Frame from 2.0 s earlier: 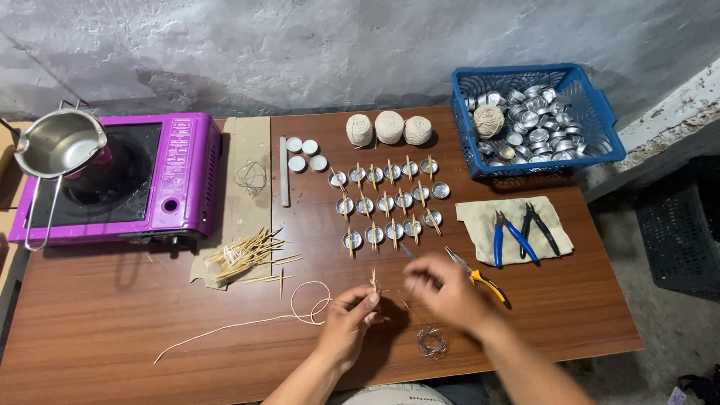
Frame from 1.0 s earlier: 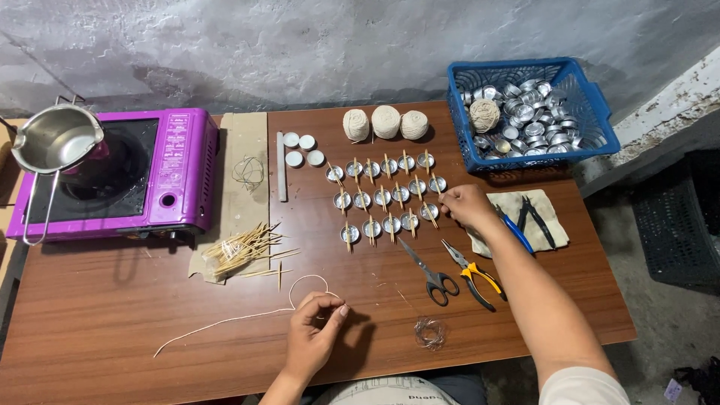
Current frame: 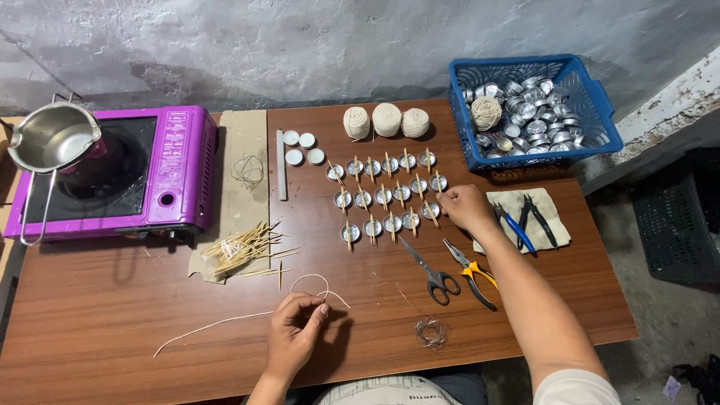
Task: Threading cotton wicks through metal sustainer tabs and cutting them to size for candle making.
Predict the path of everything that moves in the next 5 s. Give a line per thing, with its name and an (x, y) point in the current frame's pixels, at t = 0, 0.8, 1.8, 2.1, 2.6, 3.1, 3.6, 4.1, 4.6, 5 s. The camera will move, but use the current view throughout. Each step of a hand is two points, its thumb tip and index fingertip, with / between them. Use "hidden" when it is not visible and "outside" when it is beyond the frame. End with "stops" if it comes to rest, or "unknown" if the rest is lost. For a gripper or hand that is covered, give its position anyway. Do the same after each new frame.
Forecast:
length of white cotton wick string: (268, 313) (268, 313) (287, 364) (319, 349) (307, 335) (292, 326) (343, 286) (346, 326) (346, 316) (344, 315)
left hand: (324, 307)/(325, 304) (308, 306)/(308, 303) (355, 306)/(357, 286) (360, 279)/(357, 282) (341, 280)/(339, 284) (323, 272)/(317, 280) (318, 275)/(312, 282) (354, 313)/(355, 286) (355, 304)/(351, 308) (350, 305)/(346, 309)
right hand: (440, 195)/(442, 212) (368, 301)/(364, 297) (353, 294)/(353, 295) (364, 280)/(360, 278) (379, 271)/(378, 266) (448, 251)/(451, 236) (536, 238)/(550, 224) (367, 306)/(366, 297) (380, 284)/(378, 267) (391, 267)/(392, 259)

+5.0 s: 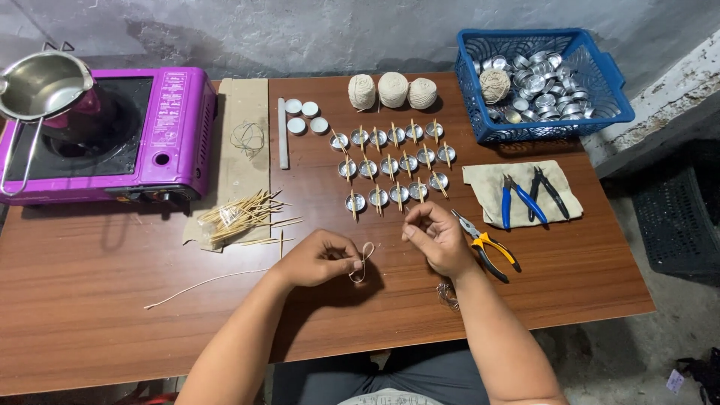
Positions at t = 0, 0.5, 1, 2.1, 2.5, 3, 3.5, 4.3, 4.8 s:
length of white cotton wick string: (353, 277) (314, 266) (314, 266) (314, 266) (321, 264) (322, 266) (332, 267) (369, 270) (369, 270)
pair of wooden toothpicks: hidden hidden hidden (341, 217) (343, 221) (342, 223) (353, 236) (367, 245) (369, 245)
left hand: (359, 267)/(355, 271) (289, 232)/(286, 216) (284, 229)/(287, 226) (338, 227)/(344, 216) (342, 230)/(347, 222) (343, 232)/(347, 224) (356, 244)/(359, 237) (365, 259)/(370, 250) (365, 258)/(369, 246)
right hand: (403, 227)/(404, 219) (411, 229)/(413, 226) (411, 228)/(412, 228) (364, 274)/(366, 274) (360, 272)/(366, 269) (372, 255)/(368, 258) (370, 252)/(363, 244) (376, 236)/(370, 232) (377, 238)/(375, 224)

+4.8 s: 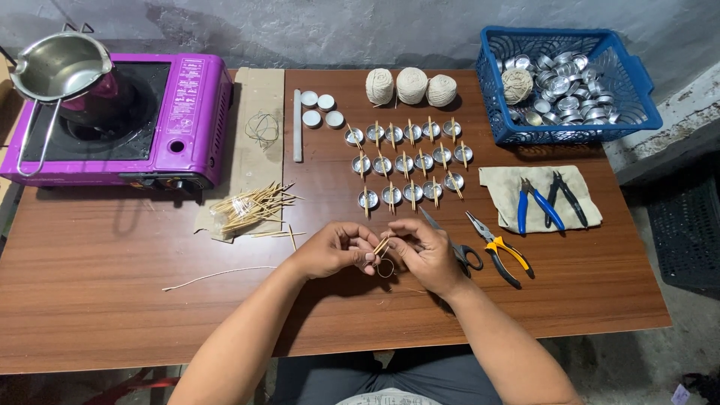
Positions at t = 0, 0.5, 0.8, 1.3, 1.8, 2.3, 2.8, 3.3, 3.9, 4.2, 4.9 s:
left hand: (375, 258)/(380, 246) (376, 256)/(381, 245) (375, 253)/(373, 240) (377, 252)/(376, 245) (378, 251)/(379, 243) (376, 250)/(378, 244) (377, 245)/(381, 238) (376, 243)/(379, 235) (376, 249)/(379, 244) stops
right hand: (389, 238)/(388, 224) (389, 239)/(385, 225) (387, 242)/(378, 230) (385, 249)/(380, 230) (383, 247)/(378, 233) (383, 246)/(377, 243) (384, 242)/(381, 241) (387, 241)/(383, 227) (384, 240)/(382, 239) stops

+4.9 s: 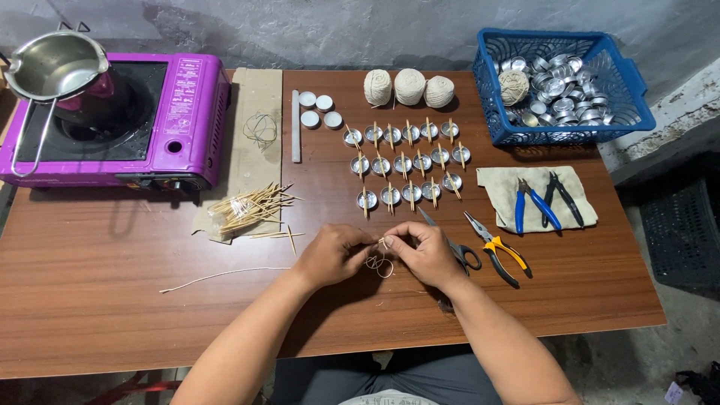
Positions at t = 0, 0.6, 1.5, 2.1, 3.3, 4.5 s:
length of white cotton wick string: (377, 266) (359, 264) (379, 267) stops
pair of wooden toothpicks: (380, 240) (377, 232) (390, 244) (397, 253) stops
coil of thin metal wire: (443, 301) (443, 301) (428, 306) (427, 309) (421, 308) (422, 305)
left hand: (373, 250)/(378, 242) (369, 241)/(373, 239) (386, 249)/(389, 248) (391, 254)/(392, 256) (389, 259)/(401, 251) (387, 253)/(397, 244)
right hand: (382, 241)/(379, 241) (406, 242)/(399, 239) (407, 249)/(405, 249) (408, 249)/(414, 256) (403, 260)/(404, 260) (407, 252)/(403, 250)

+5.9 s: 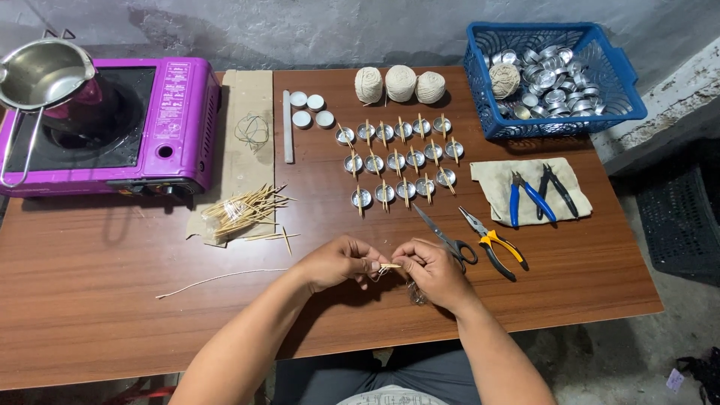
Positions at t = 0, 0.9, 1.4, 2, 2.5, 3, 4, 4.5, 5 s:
pair of wooden toothpicks: (389, 266) (387, 247) (389, 261) (380, 252) (385, 248) (384, 240) stops
coil of thin metal wire: (417, 294) (408, 291) (409, 290) (408, 288) (414, 284) (423, 243) stops
black-handled scissors: (450, 242) (450, 242) (450, 242) (450, 242) (450, 242) (445, 241) (470, 254) (429, 312) (414, 307)
left hand: (381, 268)/(387, 266) (378, 249)/(386, 245) (381, 262)/(388, 259) (376, 253)/(381, 258) (377, 249)/(385, 245) (376, 244)/(384, 237) stops
right hand: (395, 258)/(391, 259) (396, 254)/(394, 258) (395, 255)/(391, 259) (391, 252)/(387, 254) (396, 252)/(391, 253) (453, 234)/(445, 228) (476, 283)/(475, 251) (412, 343)/(403, 316) (423, 321)/(394, 323)

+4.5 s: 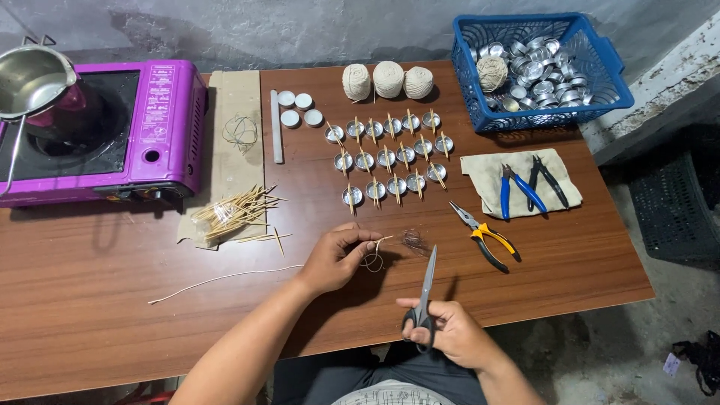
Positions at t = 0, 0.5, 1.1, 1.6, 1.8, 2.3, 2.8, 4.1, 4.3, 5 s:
pair of wooden toothpicks: (381, 239) (380, 238) (382, 241) (383, 242) (383, 242) (383, 240) (373, 231) (382, 249) (384, 249) (389, 253)
black-handled scissors: (423, 306) (407, 302) (404, 297) (405, 298) (405, 299) (406, 295) (453, 272) (451, 262) stops
left hand: (372, 245)/(381, 238) (370, 245)/(380, 236) (370, 249)/(381, 238) (372, 252)/(383, 238) (372, 252)/(383, 239) (371, 248)/(381, 237) (364, 238)/(372, 225) (376, 251)/(381, 245) (376, 251)/(382, 247) (380, 259)/(385, 254)
right hand: (407, 338)/(397, 311) (416, 316)/(388, 319) (408, 306)/(385, 313) (408, 306)/(386, 313) (407, 307)/(388, 315) (405, 307)/(392, 314) (440, 291)/(459, 277) (387, 246)/(381, 243) (388, 251)/(381, 249) (391, 255)/(391, 255)

